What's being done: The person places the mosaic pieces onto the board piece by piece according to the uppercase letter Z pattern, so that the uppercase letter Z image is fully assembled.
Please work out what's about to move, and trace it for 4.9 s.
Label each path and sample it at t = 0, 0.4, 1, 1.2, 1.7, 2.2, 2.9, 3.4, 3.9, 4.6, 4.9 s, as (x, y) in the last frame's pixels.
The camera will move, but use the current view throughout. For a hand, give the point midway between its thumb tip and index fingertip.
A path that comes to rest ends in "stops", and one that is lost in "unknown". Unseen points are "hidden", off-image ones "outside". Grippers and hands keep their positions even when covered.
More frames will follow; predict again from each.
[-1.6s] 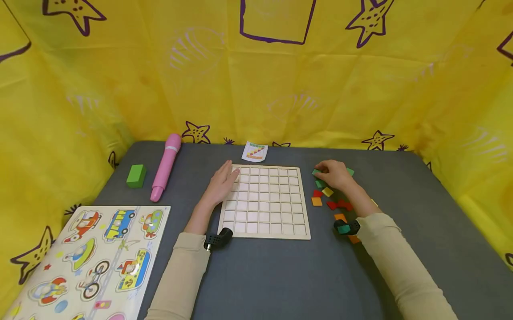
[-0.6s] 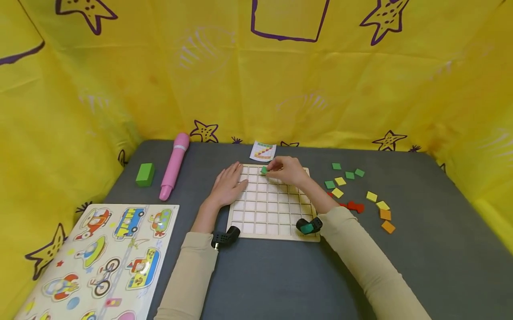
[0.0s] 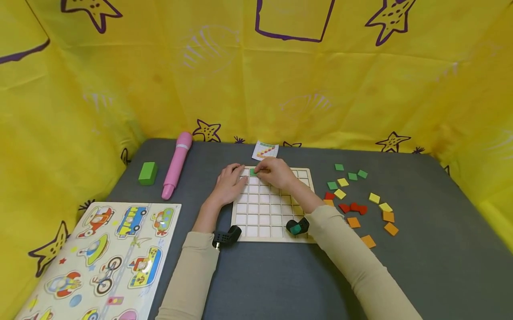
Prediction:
green square tile: (339, 167) (339, 167) (334, 166) (331, 167) (304, 163) (265, 172) stops
green square tile: (332, 186) (332, 186) (332, 186) (332, 186) (332, 186) (332, 186) (330, 183) (328, 181) (321, 177) (277, 172) (274, 172)
right hand: (253, 173) (281, 167) (333, 165) (330, 165) (305, 165) (265, 174) (302, 174) (327, 181) (321, 177) (277, 175) (274, 175)

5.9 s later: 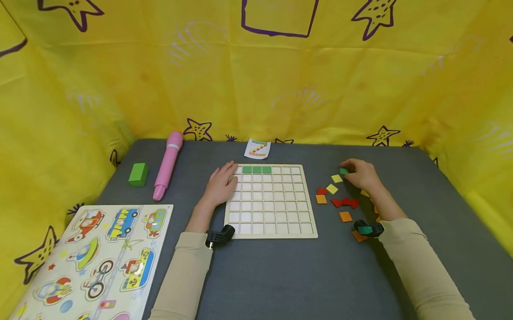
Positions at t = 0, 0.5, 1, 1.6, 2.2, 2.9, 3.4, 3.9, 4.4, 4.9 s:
green square tile: (343, 171) (335, 167) (294, 167) (276, 170) stops
green square tile: (354, 168) (354, 168) (354, 168) (354, 168) (354, 168) (353, 168) (336, 166) (290, 168) (285, 169) (285, 169)
right hand: (343, 170) (334, 167) (294, 168) (275, 171) (293, 161) (352, 167) (335, 166) (289, 170) stops

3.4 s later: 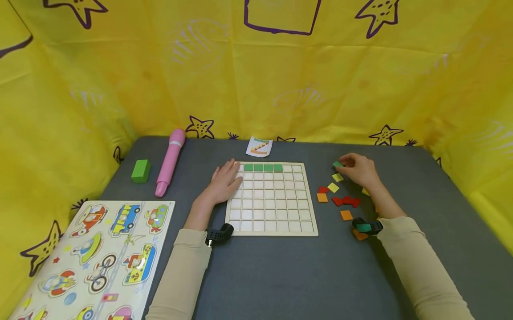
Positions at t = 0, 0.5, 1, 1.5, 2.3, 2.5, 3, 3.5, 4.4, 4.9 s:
green square tile: (337, 164) (291, 166) stops
red quarter-circle tile: (322, 189) (322, 189) (322, 189) (322, 189) (322, 189) (322, 188) (312, 180) (289, 175) stops
right hand: (337, 165) (290, 168) (287, 170) (287, 169) (320, 190) (319, 187) (311, 182) (287, 177) (291, 173) (301, 171)

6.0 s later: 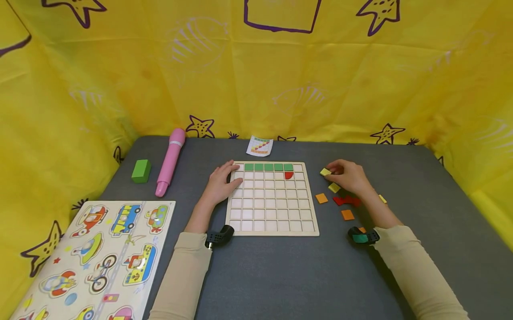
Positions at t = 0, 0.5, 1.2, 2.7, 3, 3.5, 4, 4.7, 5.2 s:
yellow square tile: (325, 172) (294, 173) (278, 175) stops
red quarter-circle tile: (338, 201) hidden hidden (338, 200) (335, 201) (332, 200) (299, 188) (279, 183) (279, 183)
right hand: (325, 173) (295, 176) (277, 178) (339, 201) (338, 205) (329, 203) (295, 192) (276, 184) (290, 181)

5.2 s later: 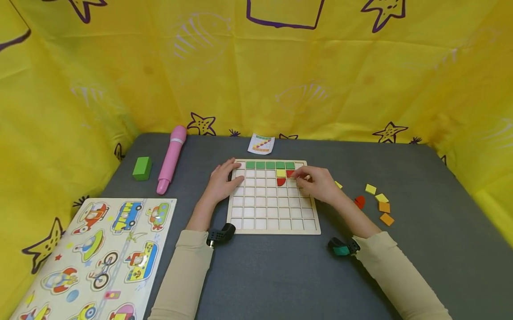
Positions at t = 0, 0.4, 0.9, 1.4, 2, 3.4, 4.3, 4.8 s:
yellow square tile: (338, 185) (338, 185) (332, 183) (319, 181) (280, 180) (271, 182) stops
red quarter-circle tile: (355, 203) (355, 203) (355, 203) (355, 203) (355, 203) hidden (344, 197) (341, 195)
right hand: (292, 179) (327, 184) (331, 185) (319, 182) (280, 184) (344, 199) (349, 200) (339, 198)

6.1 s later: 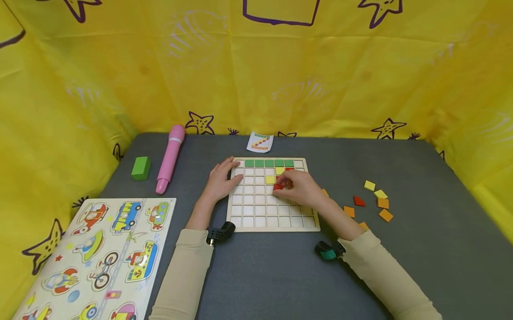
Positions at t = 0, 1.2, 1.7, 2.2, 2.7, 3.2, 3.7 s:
yellow square tile: (370, 185) (370, 185) (370, 185) (367, 183) (349, 179) (306, 180) (271, 187)
right hand: (273, 192) (307, 186) (361, 186) (365, 185) (348, 181) (305, 183) (270, 191)

